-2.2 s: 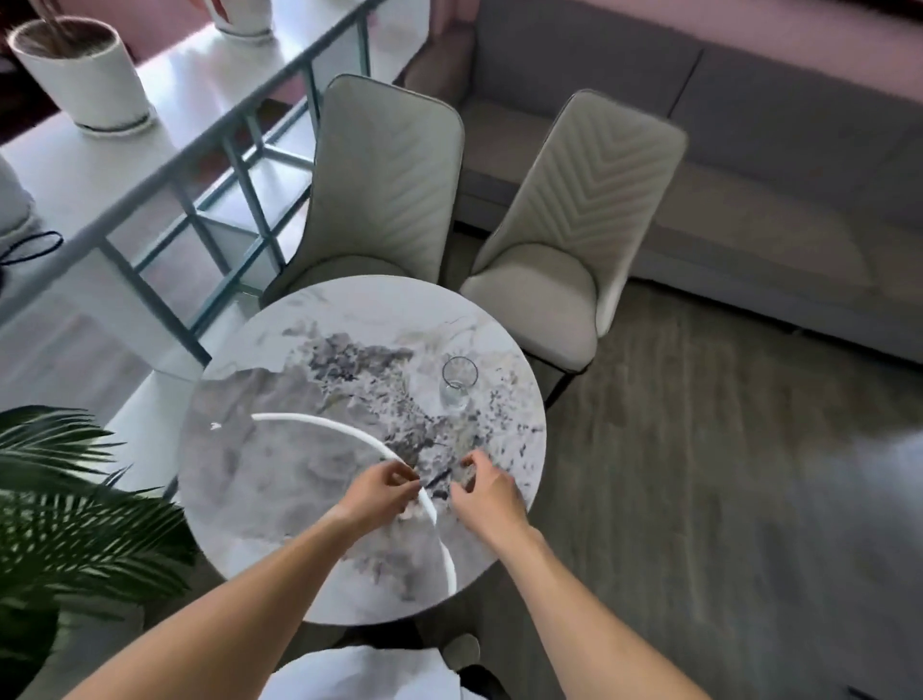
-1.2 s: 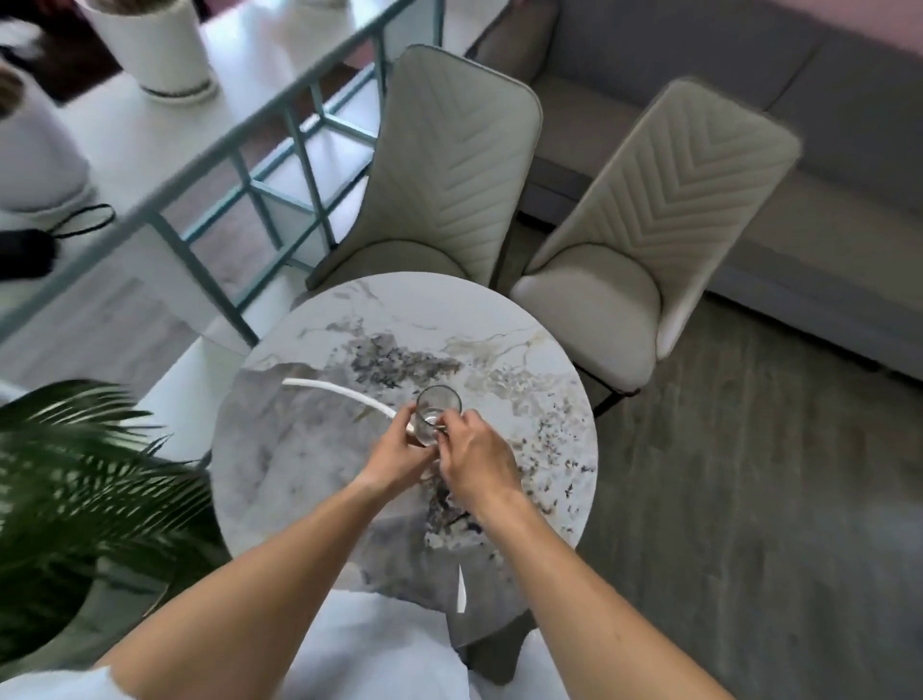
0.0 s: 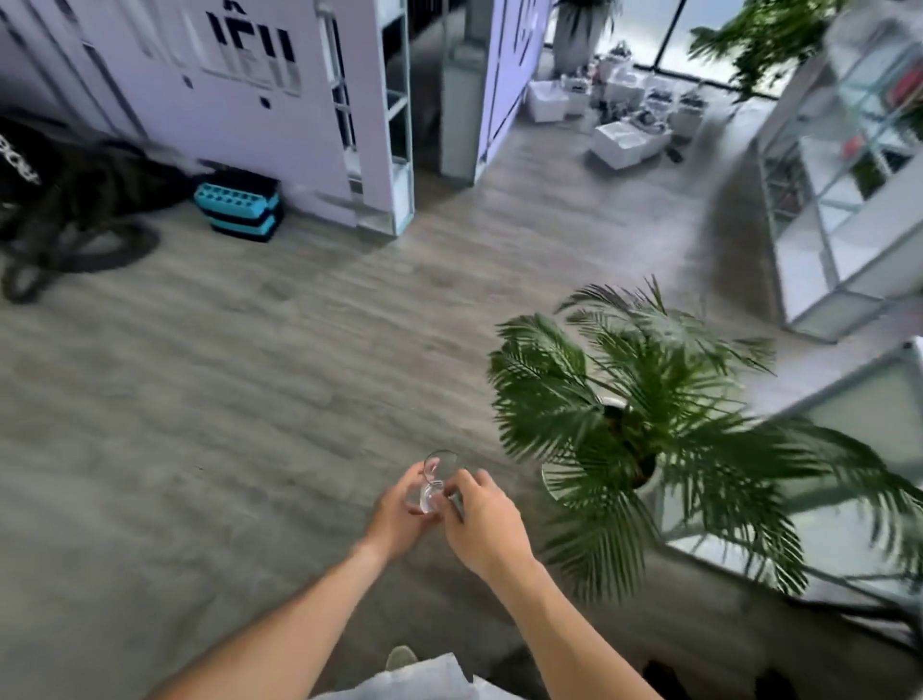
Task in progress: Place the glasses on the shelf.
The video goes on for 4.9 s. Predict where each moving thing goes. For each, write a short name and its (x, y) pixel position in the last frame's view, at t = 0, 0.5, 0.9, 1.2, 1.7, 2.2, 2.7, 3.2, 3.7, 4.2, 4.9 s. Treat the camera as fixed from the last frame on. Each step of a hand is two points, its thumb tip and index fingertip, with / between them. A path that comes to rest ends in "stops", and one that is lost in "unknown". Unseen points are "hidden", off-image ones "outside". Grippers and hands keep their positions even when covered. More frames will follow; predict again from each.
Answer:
clear drinking glass: (436, 482) (384, 313) (419, 184) (451, 141) (497, 71) (484, 27) outside outside outside outside outside
left hand: (447, 515)/(435, 467) (395, 354)/(386, 315) (428, 220)/(418, 193) (459, 169)/(453, 144) (497, 97)/(496, 78) (492, 41)/(479, 39) (457, 6)/(445, 10) (419, 3)/(405, 1) outside outside outside
right hand: (438, 488)/(445, 483) (397, 324)/(396, 324) (429, 190)/(426, 195) (462, 145)/(460, 150) (501, 77)/(500, 81) (489, 28)/(486, 33) outside outside outside outside outside

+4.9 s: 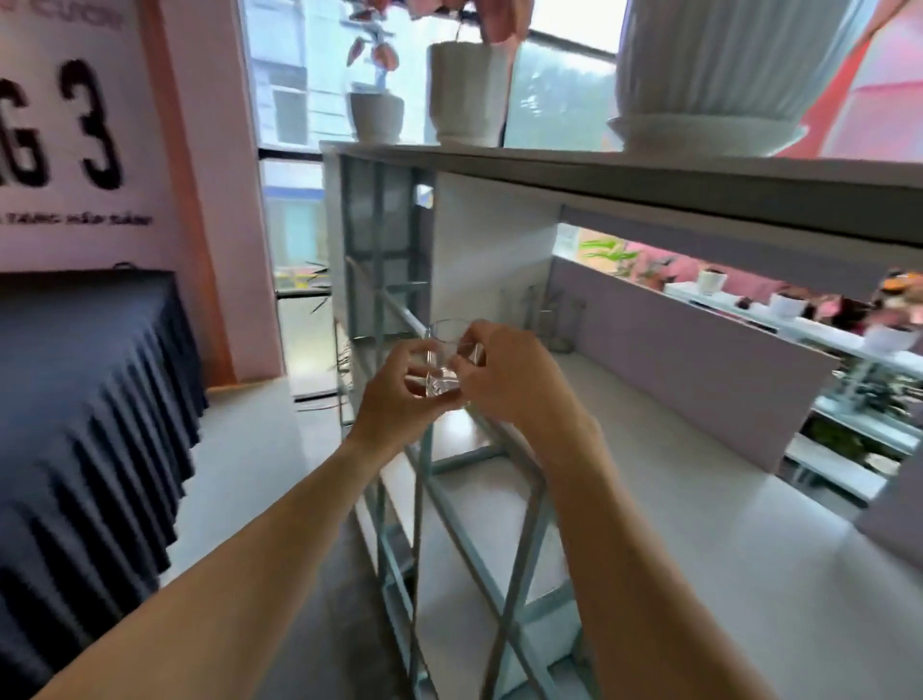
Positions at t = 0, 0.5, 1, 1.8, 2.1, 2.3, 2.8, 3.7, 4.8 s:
clear drinking glass: (448, 358) (533, 363) (580, 345) (582, 331) (592, 329) stops
clear drinking glass: hidden (540, 325) (540, 325) (540, 325) (534, 332) (534, 332) (596, 368) (612, 349) (615, 338)
clear drinking glass: (516, 312) (516, 312) (516, 312) (516, 312) (516, 312) (516, 312) (516, 312) (516, 312) (522, 333)
left hand: (474, 398)/(441, 350) (557, 393)/(533, 357) (587, 362)/(560, 361) (567, 355)/(564, 358) (537, 346)/(526, 340) (543, 349)/(526, 339) (597, 383)/(579, 372) (592, 368)/(593, 359) (540, 349)/(511, 345)
right hand: (456, 357)/(460, 354) (542, 357)/(548, 357) (580, 337)/(588, 323) (575, 314)/(578, 301) (543, 320)/(544, 318) (548, 322)/(547, 322) (603, 348)/(603, 352) (607, 333)/(612, 329) (547, 316)/(544, 316)

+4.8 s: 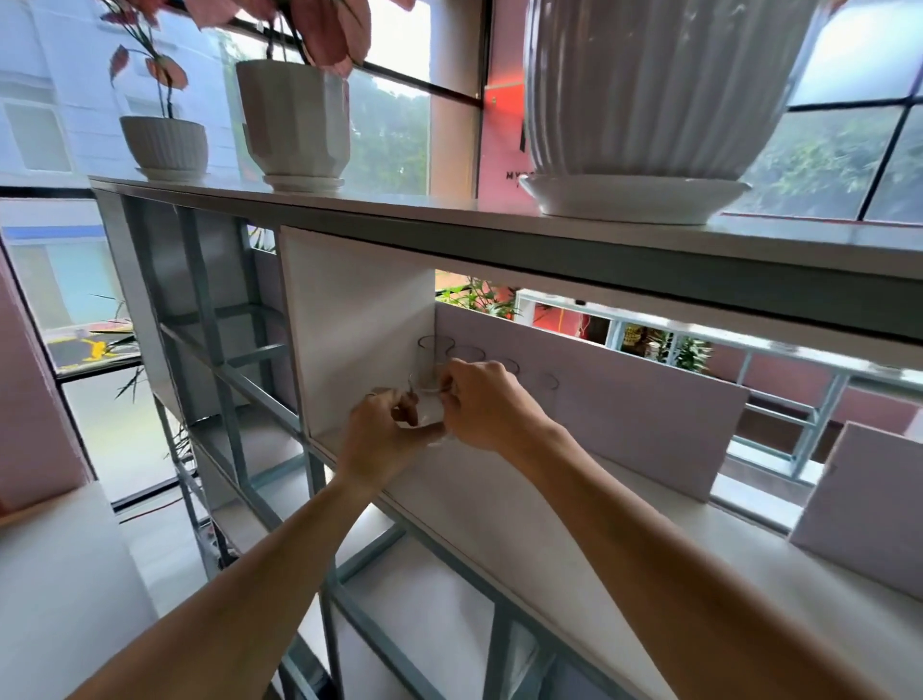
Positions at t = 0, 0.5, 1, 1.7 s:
clear drinking glass: (425, 410) (542, 455) (570, 442) hidden
left hand: (454, 430)/(416, 428) (560, 477)/(515, 468) (563, 454)/(550, 446) (483, 393)/(480, 360)
right hand: (453, 388)/(448, 387) (556, 436)/(556, 435) (582, 422)/(583, 412) (546, 439)/(542, 377)

